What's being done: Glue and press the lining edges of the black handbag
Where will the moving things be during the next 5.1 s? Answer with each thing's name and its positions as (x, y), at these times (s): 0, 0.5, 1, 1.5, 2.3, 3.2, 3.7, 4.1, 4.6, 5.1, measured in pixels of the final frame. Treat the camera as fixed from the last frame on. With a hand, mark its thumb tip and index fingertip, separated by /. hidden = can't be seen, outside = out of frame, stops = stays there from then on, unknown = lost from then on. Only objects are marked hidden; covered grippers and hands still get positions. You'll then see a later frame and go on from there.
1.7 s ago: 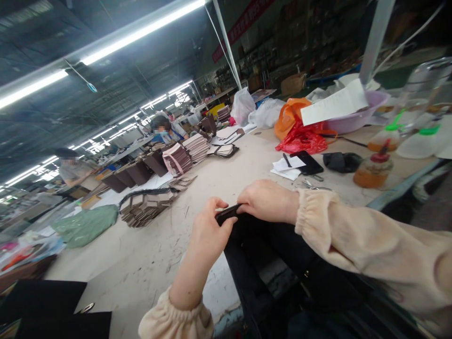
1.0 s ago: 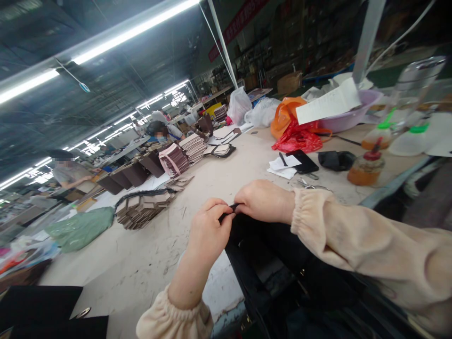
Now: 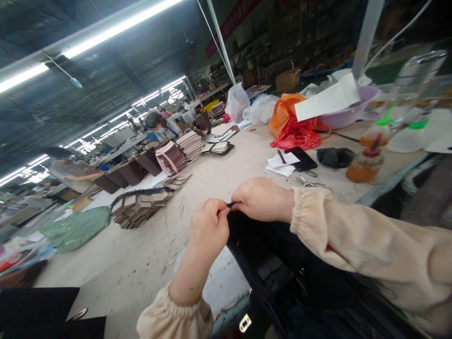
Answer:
black handbag: (282, 278) (282, 278) (282, 278) (282, 278) (276, 263) (267, 271) (272, 268) (273, 266) (274, 268) (272, 274)
left hand: (223, 209)/(227, 211) (223, 209)/(226, 212) (223, 208)/(226, 211) (222, 208)/(225, 212) (222, 209)/(226, 208) (216, 222)/(206, 207) (220, 211)/(220, 207) (225, 207)/(228, 209) (225, 211)/(231, 209) (220, 212)/(225, 211)
right hand: (235, 205)/(239, 208) (236, 208)/(240, 207) (234, 206)/(240, 208) (233, 208)/(240, 208) (234, 206)/(241, 209) (226, 209)/(235, 207) (229, 207)/(237, 206) (232, 206)/(241, 204) (235, 205)/(242, 202) (239, 206)/(238, 198)

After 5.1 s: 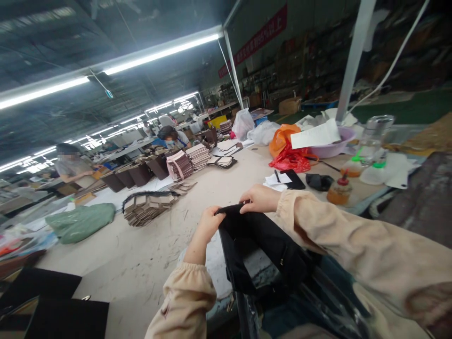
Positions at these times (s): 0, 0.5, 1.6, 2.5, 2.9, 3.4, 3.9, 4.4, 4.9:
black handbag: (261, 264) (266, 255) (260, 250) (261, 248) (258, 252) stops
left hand: (225, 215)/(229, 215) (231, 214)/(233, 212) (228, 211)/(228, 207) (230, 208)/(232, 210) (232, 210)/(232, 209) (232, 210)/(229, 221) (232, 211)/(228, 222) (229, 212)/(224, 204) (227, 212)/(227, 206)
right hand: (241, 211)/(240, 206) (241, 200)/(244, 200) (244, 225)/(242, 219) (239, 221)/(238, 217) (232, 224)/(238, 222) (230, 223)/(237, 218) (231, 219)/(233, 218) stops

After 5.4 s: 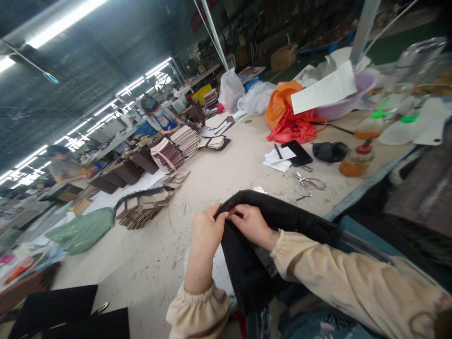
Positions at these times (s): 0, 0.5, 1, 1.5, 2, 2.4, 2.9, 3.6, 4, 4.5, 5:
black handbag: (263, 256) (264, 256) (264, 255) (264, 257) (269, 256) (275, 245) stops
left hand: (224, 212)/(223, 204) (222, 210)/(223, 205) (222, 210)/(223, 205) (224, 212)/(224, 207) (222, 210)/(224, 209) (224, 209)/(227, 210) (223, 208)/(226, 211) (227, 214)/(227, 214) (222, 209)/(226, 206) (220, 210)/(223, 208) (220, 213)/(221, 204)
right hand: (229, 215)/(229, 219) (228, 215)/(228, 218) (228, 215)/(228, 218) (230, 216)/(229, 219) (239, 234)/(231, 228) (246, 204)/(235, 192) (244, 195)/(233, 186) (229, 206)/(237, 205) (228, 205)/(239, 202) (231, 206)/(231, 203) (226, 207)/(232, 205)

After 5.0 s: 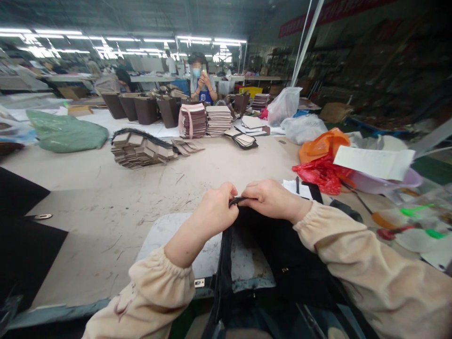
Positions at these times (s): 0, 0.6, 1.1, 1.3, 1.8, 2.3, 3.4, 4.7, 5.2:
black handbag: (272, 268) (273, 268) (275, 266) (273, 266) (265, 272) (261, 276) (250, 264) (246, 258) (251, 260)
left hand: (231, 204)/(237, 197) (232, 203)/(226, 208) (233, 199)/(228, 205) (231, 198)/(226, 206) (229, 194)/(224, 202) (233, 196)/(230, 196) (242, 193)/(226, 205) (234, 193)/(226, 202) (254, 192)/(247, 195)
right hand: (240, 203)/(244, 204) (239, 202)/(247, 205) (243, 199)/(246, 202) (241, 198)/(245, 202) (241, 194)/(240, 198) (288, 201)/(275, 193) (273, 228)/(264, 226) (269, 234)/(260, 230) (268, 236)/(260, 232)

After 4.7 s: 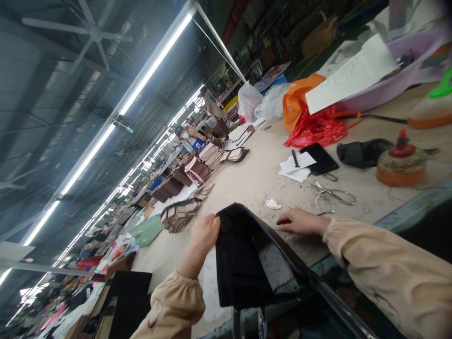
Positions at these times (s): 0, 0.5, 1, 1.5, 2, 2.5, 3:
black handbag: (256, 264) (255, 264) (254, 265) (254, 264) (252, 261) (250, 242) (253, 262)
left hand: (216, 218)/(218, 227) (227, 208)/(229, 212) (231, 211)/(228, 213) (226, 205)/(225, 216) (230, 211)/(227, 219) (233, 204)/(230, 215) (240, 206)/(242, 205)

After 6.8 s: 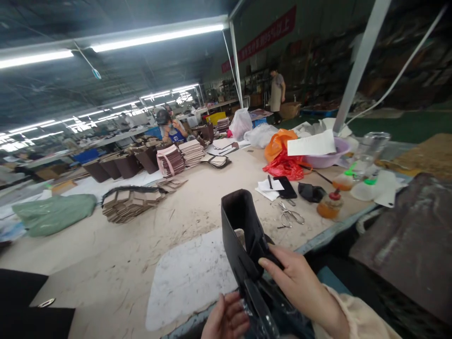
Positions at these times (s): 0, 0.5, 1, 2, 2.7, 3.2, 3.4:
black handbag: (247, 254) (238, 261) (241, 257) (258, 248) (253, 245) (248, 246) (247, 248)
left hand: (225, 293)/(240, 295) (259, 321)/(270, 320) (271, 303)/(275, 325) (306, 308)/(309, 312) (299, 312)/(308, 325) (291, 310)/(296, 311) (289, 305)/(295, 313)
right hand: (261, 258)/(257, 255) (255, 286)/(246, 258) (268, 288)/(254, 278) (280, 257)/(299, 274) (266, 248)/(282, 259) (262, 275)/(273, 265) (266, 281)/(270, 272)

